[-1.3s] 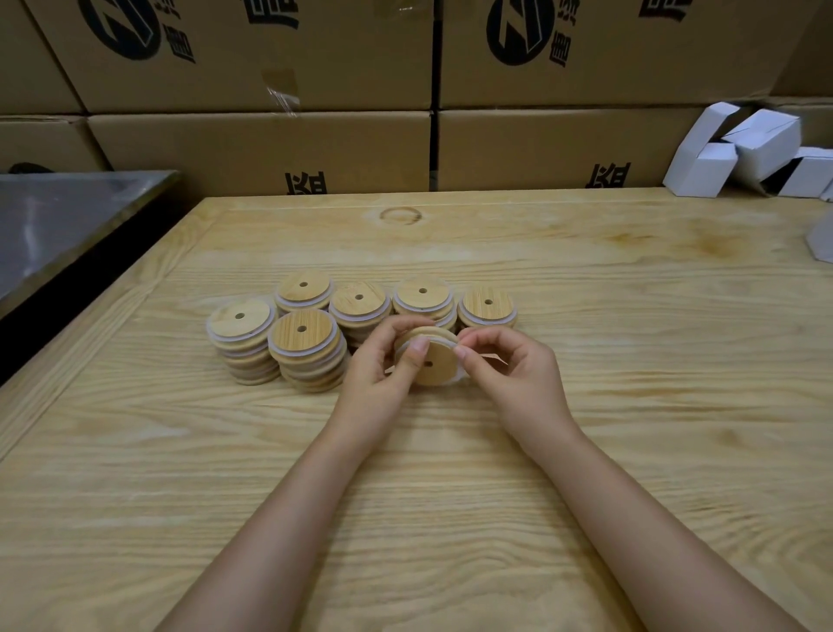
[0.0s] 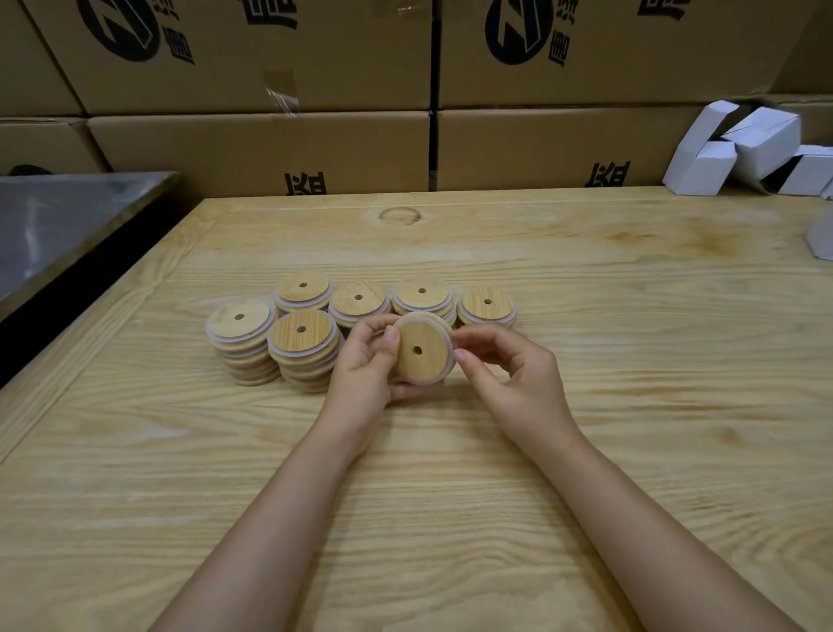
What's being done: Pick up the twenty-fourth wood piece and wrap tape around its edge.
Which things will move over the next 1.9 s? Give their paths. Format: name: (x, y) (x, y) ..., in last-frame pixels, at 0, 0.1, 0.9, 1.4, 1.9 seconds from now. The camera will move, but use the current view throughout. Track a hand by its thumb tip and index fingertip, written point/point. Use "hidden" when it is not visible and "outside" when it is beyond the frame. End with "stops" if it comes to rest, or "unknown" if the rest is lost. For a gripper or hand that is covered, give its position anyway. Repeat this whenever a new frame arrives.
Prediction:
round wooden lid with translucent rim band: (420, 349) (423, 351) (433, 368) (498, 301) (490, 294)
left hand: (394, 327)/(406, 324) (397, 327)/(412, 326) (401, 323)/(434, 340) (420, 339)/(436, 342) (449, 375)/(446, 380)
right hand: (454, 352)/(448, 338) (457, 350)/(446, 325) (419, 395)/(427, 333) (470, 318)/(492, 268) (468, 312)/(484, 273)

